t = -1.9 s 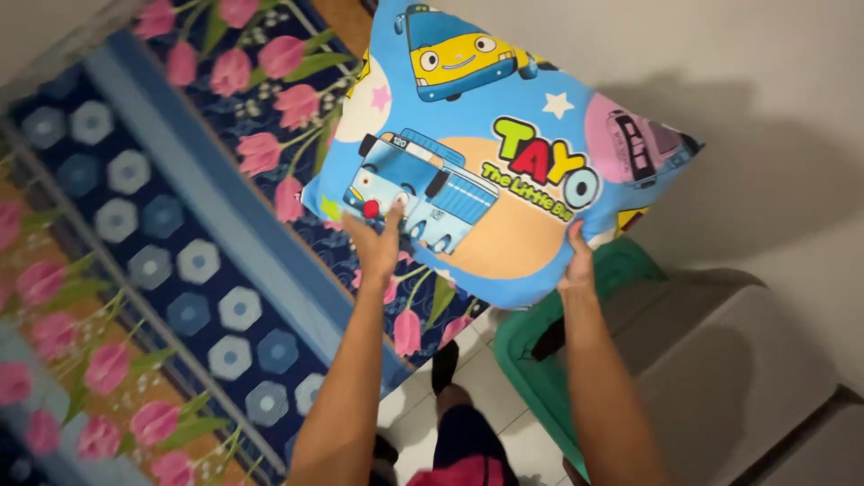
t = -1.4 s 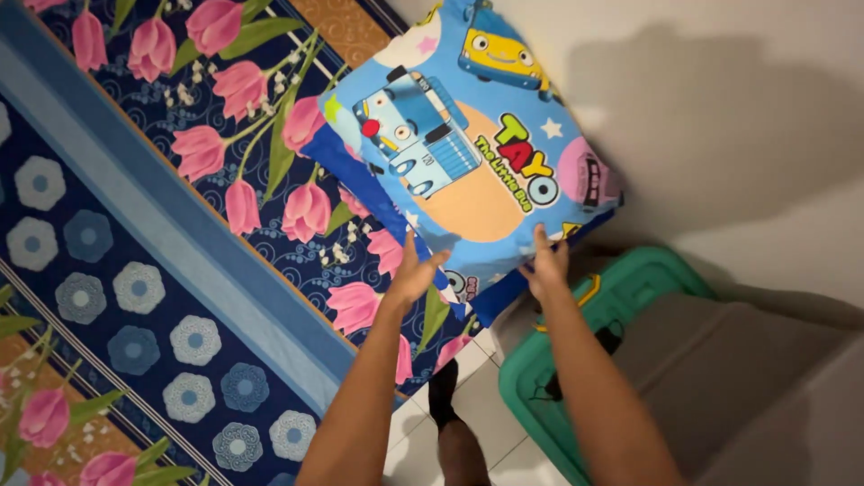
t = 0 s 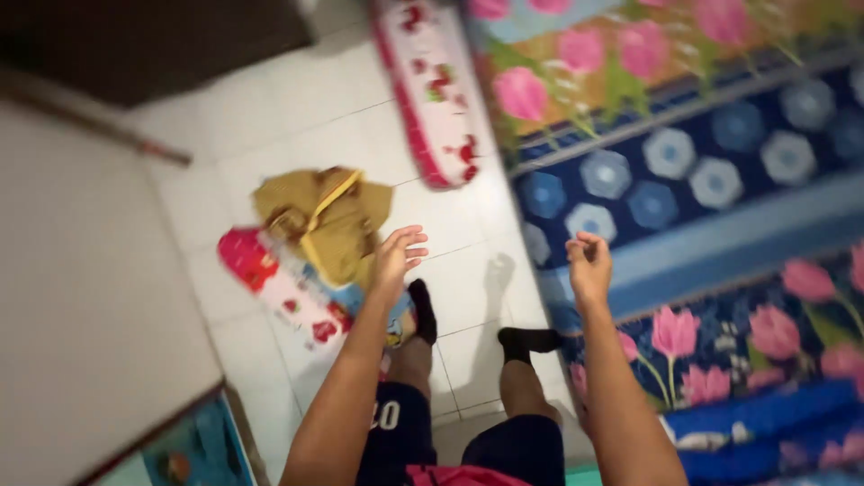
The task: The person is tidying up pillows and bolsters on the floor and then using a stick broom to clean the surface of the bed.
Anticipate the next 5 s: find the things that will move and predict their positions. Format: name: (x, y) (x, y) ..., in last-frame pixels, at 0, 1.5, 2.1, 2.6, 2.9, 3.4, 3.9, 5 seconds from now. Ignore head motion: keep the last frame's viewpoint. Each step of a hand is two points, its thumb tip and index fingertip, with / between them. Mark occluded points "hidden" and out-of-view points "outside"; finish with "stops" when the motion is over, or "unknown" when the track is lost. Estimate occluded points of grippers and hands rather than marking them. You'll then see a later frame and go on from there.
pink and white Hello Kitty bolster: (427, 84) (433, 121) (404, 130) (440, 190) (440, 60) outside outside outside
left hand: (410, 238)/(421, 231) (400, 243)/(408, 242) (452, 208)/(423, 152) (379, 110)/(380, 131) outside unknown
right hand: (572, 243)/(579, 236) (452, 176)/(459, 183) (463, 171)/(462, 188) (472, 120)/(489, 49) (611, 101)/(579, 63) outside unknown

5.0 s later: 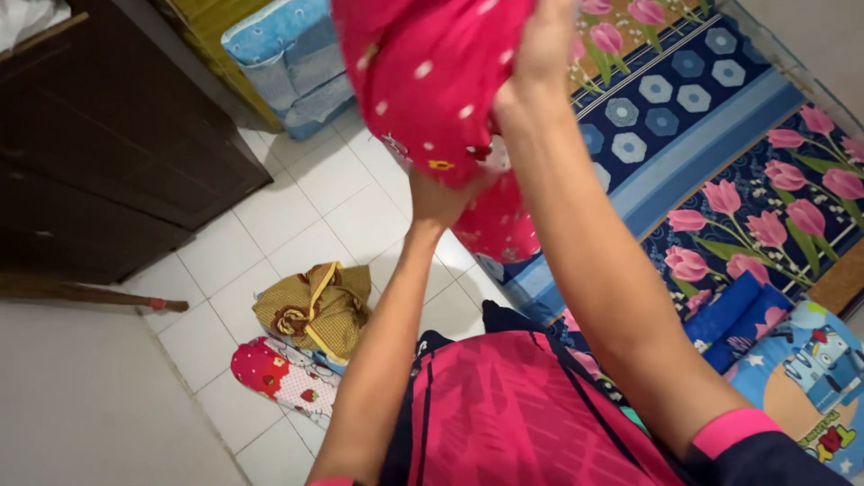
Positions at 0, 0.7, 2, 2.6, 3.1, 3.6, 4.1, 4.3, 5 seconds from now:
pink and white Hello Kitty bolster: (445, 94) (362, 82) (344, 89) (413, 109) (432, 87) (491, 71) (498, 90) (451, 80) (372, 91)
left hand: (491, 178)/(457, 135) (333, 119)/(348, 105) (308, 132)/(313, 122) (300, 76)/(314, 63) (442, 142)/(383, 99) (342, 70)/(354, 55) (448, 184)/(407, 146) (445, 97)/(406, 79) (299, 118)/(326, 91)
right hand: outside (526, 119)/(530, 96) (467, 208)/(491, 157) (465, 10)/outside outside outside outside outside (528, 92)/(527, 70)

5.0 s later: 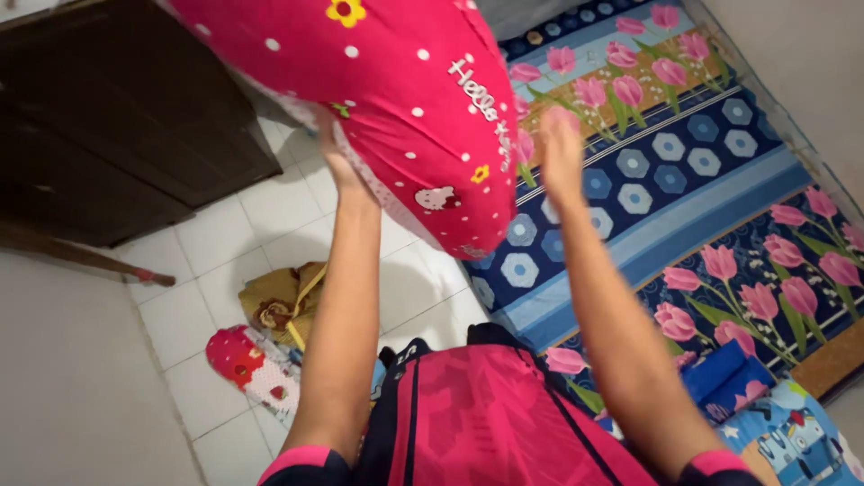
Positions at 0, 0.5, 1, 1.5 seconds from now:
pink and white Hello Kitty bolster: (391, 94) (370, 131) (351, 105) (588, 134)
left hand: (315, 107)/(346, 87) (334, 138)/(359, 120) (335, 152)/(364, 134) (517, 164)/(543, 150)
right hand: (543, 121)/(545, 100) (457, 107)/(446, 91) (526, 237)/(540, 221) (642, 250)/(711, 226)

